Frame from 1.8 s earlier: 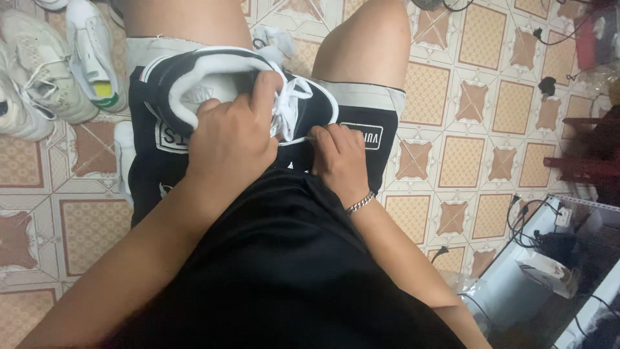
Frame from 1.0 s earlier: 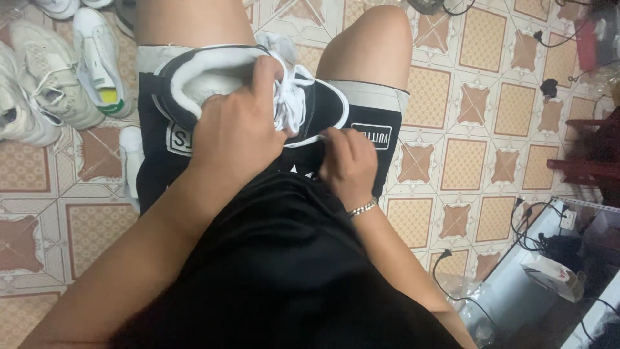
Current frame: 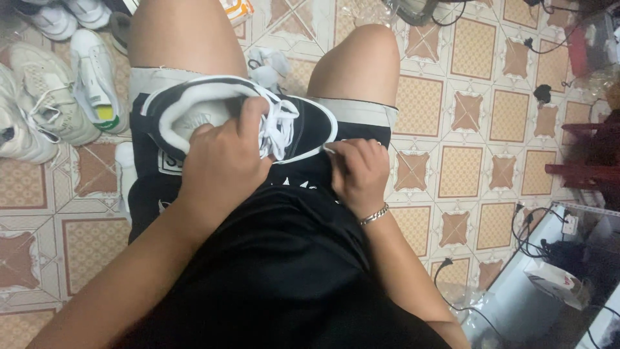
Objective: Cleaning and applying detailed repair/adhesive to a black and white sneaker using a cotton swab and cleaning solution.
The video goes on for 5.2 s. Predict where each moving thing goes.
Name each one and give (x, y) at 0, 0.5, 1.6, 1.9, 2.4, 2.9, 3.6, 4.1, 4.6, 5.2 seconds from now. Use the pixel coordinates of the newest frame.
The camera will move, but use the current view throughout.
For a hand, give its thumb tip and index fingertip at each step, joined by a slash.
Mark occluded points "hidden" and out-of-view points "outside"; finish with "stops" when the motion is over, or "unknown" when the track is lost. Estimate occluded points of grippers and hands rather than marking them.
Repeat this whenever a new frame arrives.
black and white sneaker: (242, 120) (238, 122) (326, 161) (337, 169) (330, 204) (227, 194) (259, 197) (287, 186) (285, 183) (283, 178)
small white cotton swab: (328, 148) (313, 166) (367, 126) (383, 137) (386, 150) (333, 176) (332, 180) (349, 183) (327, 188) (307, 180)
left hand: (271, 150)/(262, 109) (267, 157)/(259, 111) (265, 198)/(321, 170) (312, 229)/(337, 160) (308, 253)/(329, 237) (186, 243)/(200, 195) (214, 243)/(224, 232) (245, 229)/(261, 214) (279, 191)/(278, 198) (278, 198)/(265, 222)
right hand: (334, 148)/(336, 146) (304, 174)/(302, 173) (357, 131)/(360, 112) (369, 148)/(375, 135) (385, 157)/(384, 144) (337, 177)/(333, 176) (334, 188)/(335, 177) (351, 190)/(353, 183) (327, 194)/(333, 186) (312, 183)/(314, 178)

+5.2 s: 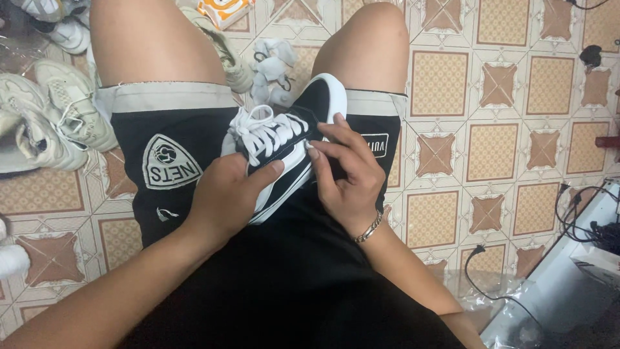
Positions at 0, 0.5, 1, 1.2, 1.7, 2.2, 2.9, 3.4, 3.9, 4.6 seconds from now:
black and white sneaker: (286, 145) (286, 142) (283, 144) (284, 144) (286, 145) (285, 145) (286, 146) (287, 146) (286, 147) (264, 123)
small white cotton swab: (308, 145) (310, 146) (307, 156) (307, 154) (331, 136) (308, 148) (303, 168) (302, 159) (374, 143) (362, 135)
left hand: (280, 164)/(271, 190) (285, 164)/(262, 197) (285, 164)/(279, 189) (285, 166)/(272, 197) (287, 165)/(282, 184) (285, 180)/(258, 204) (274, 165)/(256, 197) (269, 160)/(260, 198) (291, 188)/(259, 201) (252, 171)/(231, 165)
right hand: (314, 149)/(315, 143) (314, 147)/(314, 146) (312, 155)/(310, 155) (311, 153)/(310, 153) (330, 139)/(330, 134) (312, 151)/(310, 151) (300, 167)/(302, 162) (300, 170)/(299, 167) (375, 149)/(376, 144) (366, 138)/(370, 135)

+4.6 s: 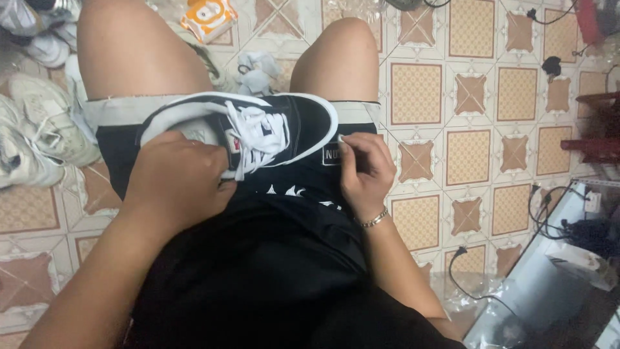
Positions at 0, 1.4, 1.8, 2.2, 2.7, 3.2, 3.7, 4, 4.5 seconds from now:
black and white sneaker: (242, 134) (239, 165) (230, 175) (246, 176) (254, 166) stops
small white cotton swab: (341, 140) (349, 136) (344, 124) (359, 124) (307, 131) (305, 130) (273, 138) (296, 132) (267, 144)
left hand: (233, 182)/(211, 177) (224, 200)/(230, 172) (234, 231)/(235, 184) (254, 199)/(227, 103) (282, 174)/(258, 109) (279, 176)/(254, 110) (279, 172)/(249, 106) (281, 170)/(250, 106) (277, 165)/(248, 104)
right hand: (345, 143)/(348, 139) (353, 139)/(351, 136) (342, 125)/(342, 123) (357, 124)/(361, 120) (313, 132)/(316, 130) (309, 131)/(309, 129) (285, 135)/(286, 135) (298, 130)/(298, 130) (273, 147)/(280, 148)

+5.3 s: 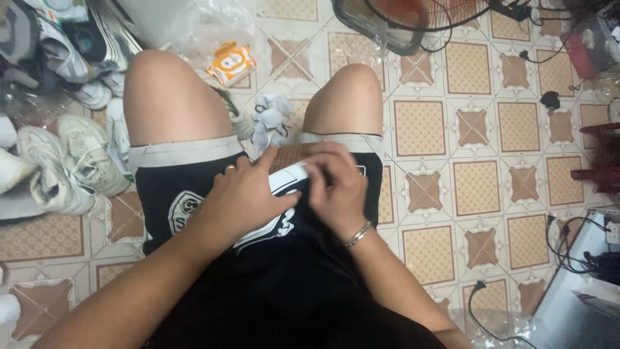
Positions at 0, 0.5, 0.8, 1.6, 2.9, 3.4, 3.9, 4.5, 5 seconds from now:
black and white sneaker: (277, 197) (279, 193) (277, 191) (276, 192) (274, 195) (272, 195) (248, 170) (283, 101) (288, 105)
small white cotton swab: (308, 164) (328, 157) (324, 162) (301, 166) (291, 166) (317, 158) (391, 111) (384, 76) (377, 92)
left hand: (295, 197)/(270, 142) (296, 199)/(270, 145) (295, 197)/(269, 148) (290, 192)/(267, 145) (292, 189)/(269, 157) (291, 190)/(268, 158) (275, 162)/(267, 154) (283, 110)/(300, 121) (294, 109)/(276, 111)
right hand: (312, 162)/(312, 160) (327, 162)/(329, 162) (322, 165)/(322, 164) (311, 166)/(312, 166) (305, 167)/(305, 165) (319, 159)/(322, 158) (393, 112)/(394, 113) (388, 78)/(387, 77) (381, 94)/(379, 94)

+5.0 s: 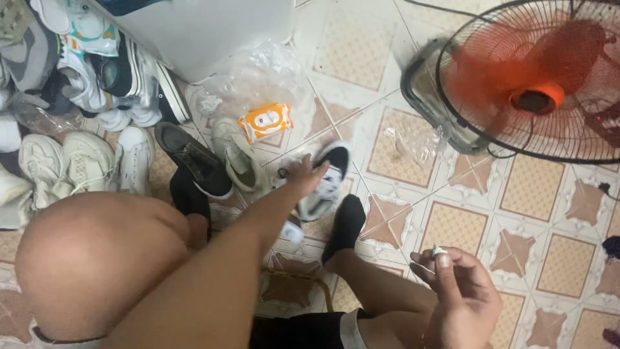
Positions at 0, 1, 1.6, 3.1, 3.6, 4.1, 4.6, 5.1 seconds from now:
black and white sneaker: (325, 182) (308, 210) stops
small white cotton swab: (438, 251) (419, 222) (411, 155) (337, 175) (352, 198) (346, 175) (342, 161) (393, 168)
white plastic solution bottle: (292, 231) (296, 249) (283, 147) (255, 157) (291, 124) (300, 136) (295, 158) (295, 158)
left hand: (329, 167)/(309, 157) (290, 266)/(301, 247) (324, 179)/(295, 136) (304, 161)/(321, 149) (301, 134)/(287, 104) (296, 139)/(297, 122) outside unknown
right hand: (443, 259)/(440, 254) (427, 229)/(426, 225) (419, 158)/(422, 150) (340, 180)/(347, 161) (358, 203)/(371, 187) (330, 194)/(337, 177) (343, 167)/(357, 158) (389, 180)/(406, 159)

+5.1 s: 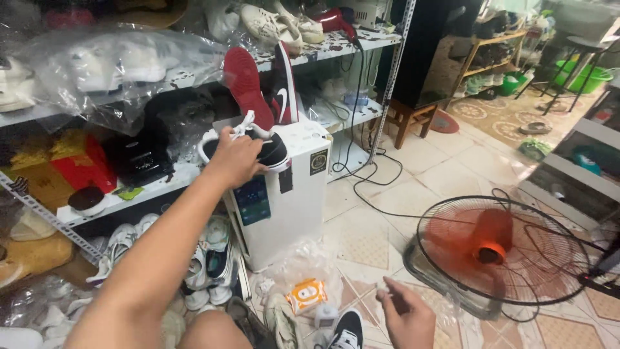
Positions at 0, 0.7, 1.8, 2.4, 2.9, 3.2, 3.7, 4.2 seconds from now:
black and white sneaker: (247, 149) outside outside outside stops
small white cotton swab: (381, 287) (414, 333) outside outside outside outside outside outside
left hand: (265, 173)/(257, 153) (339, 326)/(322, 312) outside outside outside outside outside outside
right hand: (382, 295)/(386, 281) (416, 340)/(417, 328) outside outside outside outside outside outside

